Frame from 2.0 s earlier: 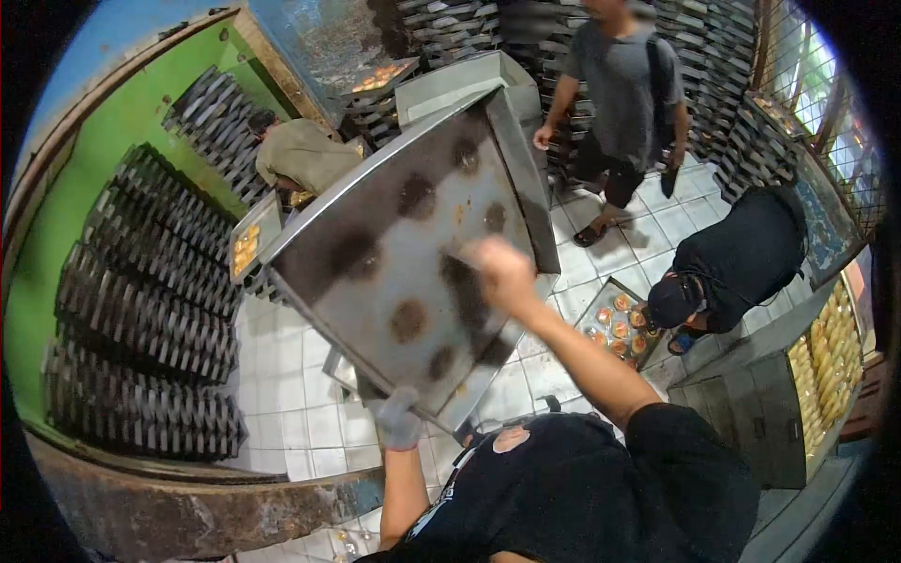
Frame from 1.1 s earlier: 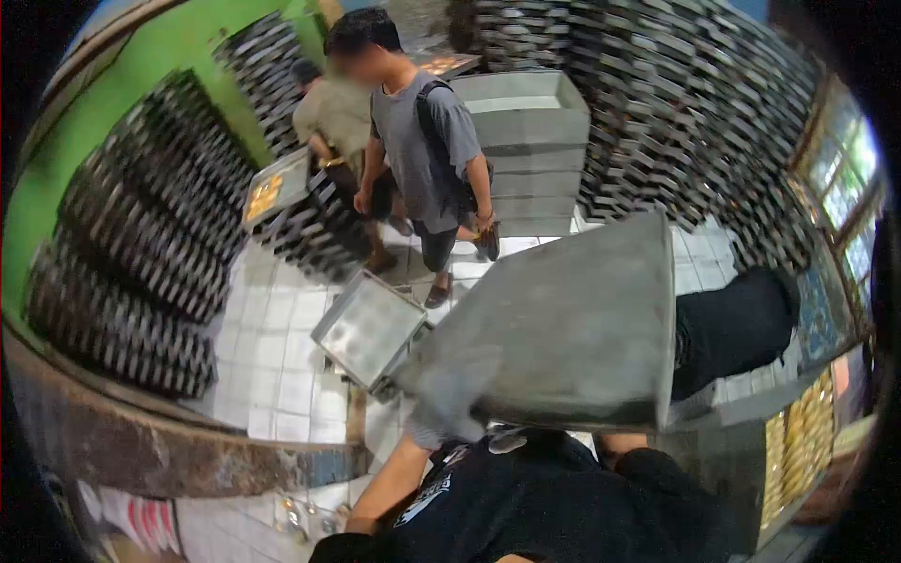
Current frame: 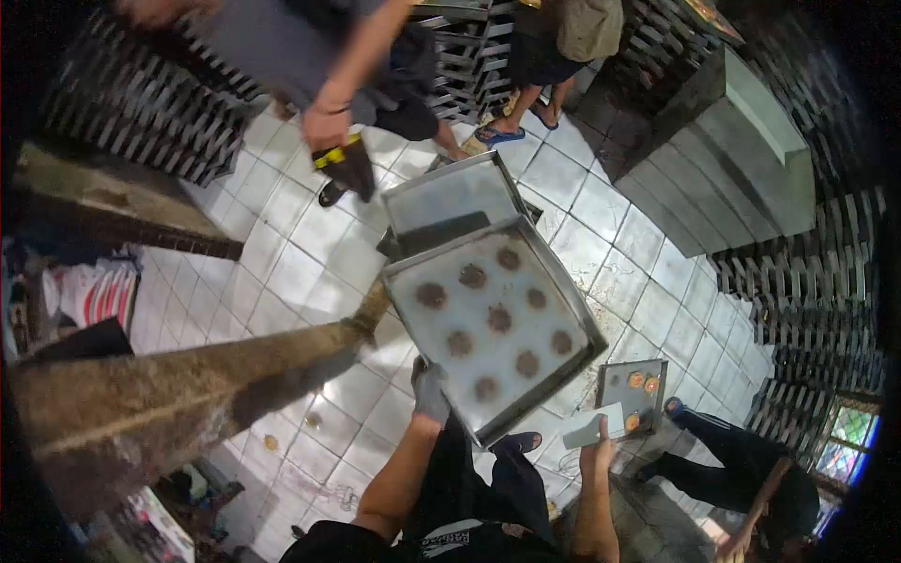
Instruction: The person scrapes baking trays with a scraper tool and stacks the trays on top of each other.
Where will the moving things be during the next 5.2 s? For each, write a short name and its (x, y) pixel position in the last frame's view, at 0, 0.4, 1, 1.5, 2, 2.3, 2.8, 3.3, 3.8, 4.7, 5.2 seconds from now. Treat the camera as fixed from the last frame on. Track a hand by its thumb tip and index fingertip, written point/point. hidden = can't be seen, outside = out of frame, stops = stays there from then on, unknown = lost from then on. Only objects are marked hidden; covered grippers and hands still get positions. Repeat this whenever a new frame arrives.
metal baking tray with dark brown spots: (493, 324) (465, 219) stops
flat rectangular scraper: (593, 425) (556, 423) (520, 425) (521, 421) (526, 435) (518, 443) (537, 456) (553, 470) (564, 464) (563, 457) (556, 452)
left hand: (443, 369)/(441, 354) (435, 264)/(435, 263) (442, 273)/(442, 273) (443, 274)/(447, 272) (415, 298)/(416, 296) (453, 343)/(453, 341) (513, 363)/(515, 359) (545, 414)/(538, 405) (579, 425)/(576, 421) (549, 423)/(545, 415) (552, 402)/(549, 394)
right hand: (606, 421)/(608, 414) (567, 413)/(570, 412) (536, 415)/(539, 414) (529, 416)/(536, 411) (533, 428)/(535, 428) (523, 439)/(523, 438) (541, 453)/(539, 449) (563, 467)/(558, 464) (568, 462)/(568, 459) (567, 460)/(565, 457) (561, 449)/(557, 450)

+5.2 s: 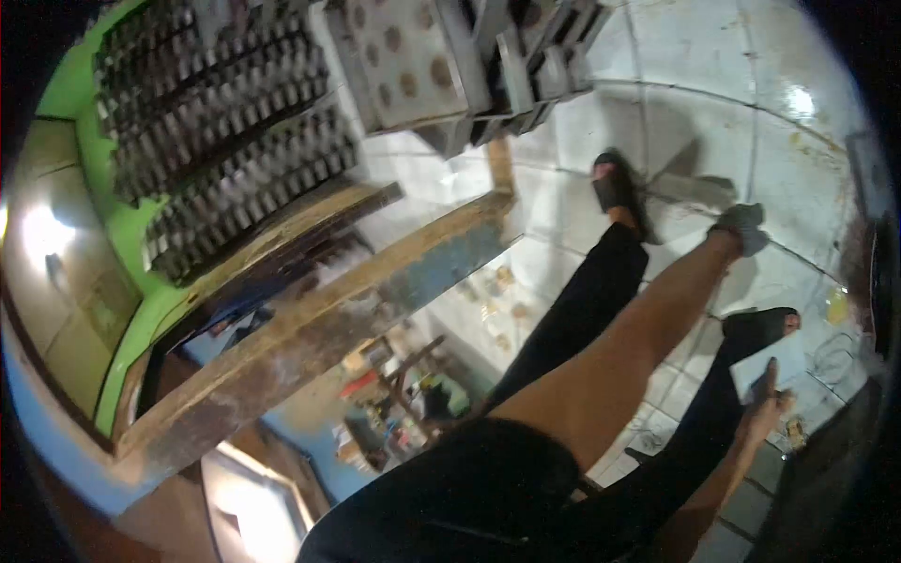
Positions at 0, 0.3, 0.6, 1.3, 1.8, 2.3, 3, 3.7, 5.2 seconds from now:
metal baking tray with light golden spots: hidden hidden hidden hidden (708, 205) (41, 398) hidden hidden (374, 59)
flat rectangular scraper: (767, 369) (762, 365) (792, 393) (809, 425) (635, 361) hidden outside hidden (234, 476)
left hand: (761, 241)/(755, 219) (757, 231)/(755, 215) (807, 261)/(801, 243) unknown
right hand: (773, 367)/(774, 363) (769, 364)/(774, 362) (797, 394)/(801, 388) (811, 428)/(816, 418) (637, 404)/(651, 377) unknown

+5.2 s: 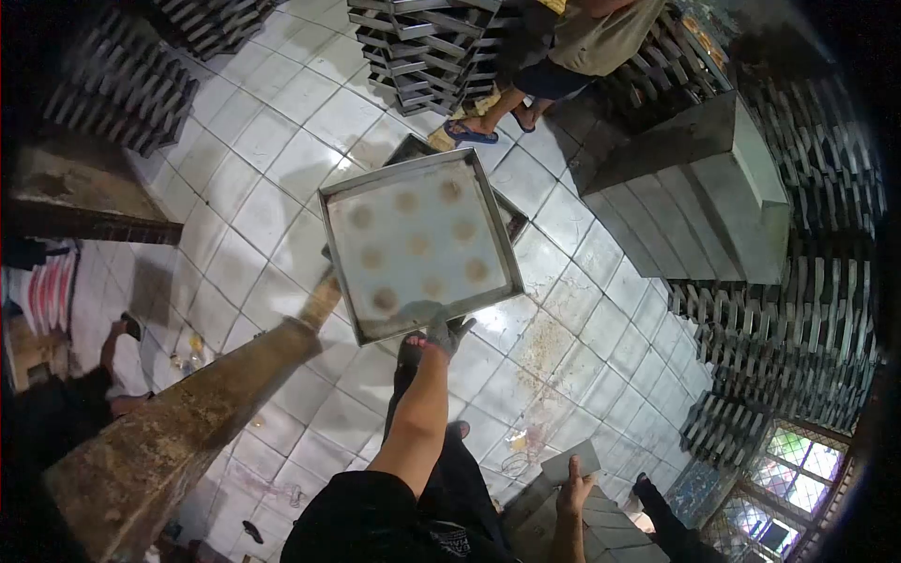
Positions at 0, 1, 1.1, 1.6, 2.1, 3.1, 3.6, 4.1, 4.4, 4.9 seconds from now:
flat rectangular scraper: (570, 463) (539, 500) (532, 507) (505, 535) (493, 550) (482, 334) (481, 318) (489, 318) (482, 338) (457, 348)
left hand: (448, 308)/(455, 303) (362, 499)/(359, 490) (367, 524)/(363, 514) (339, 545)/(336, 535) (299, 540)/(298, 529) (361, 301)/(370, 297) (380, 309)/(375, 297) (378, 308)/(376, 298) (339, 275)/(342, 268) (340, 265)/(351, 265)
right hand: (576, 459)/(579, 456) (536, 502)/(543, 496) (532, 505)/(539, 499) (516, 533)/(524, 521) (519, 542)/(505, 536) (479, 303)/(476, 303) (484, 287)/(481, 287) (490, 290)/(484, 286) (475, 315)/(472, 315) (451, 320)/(450, 317)

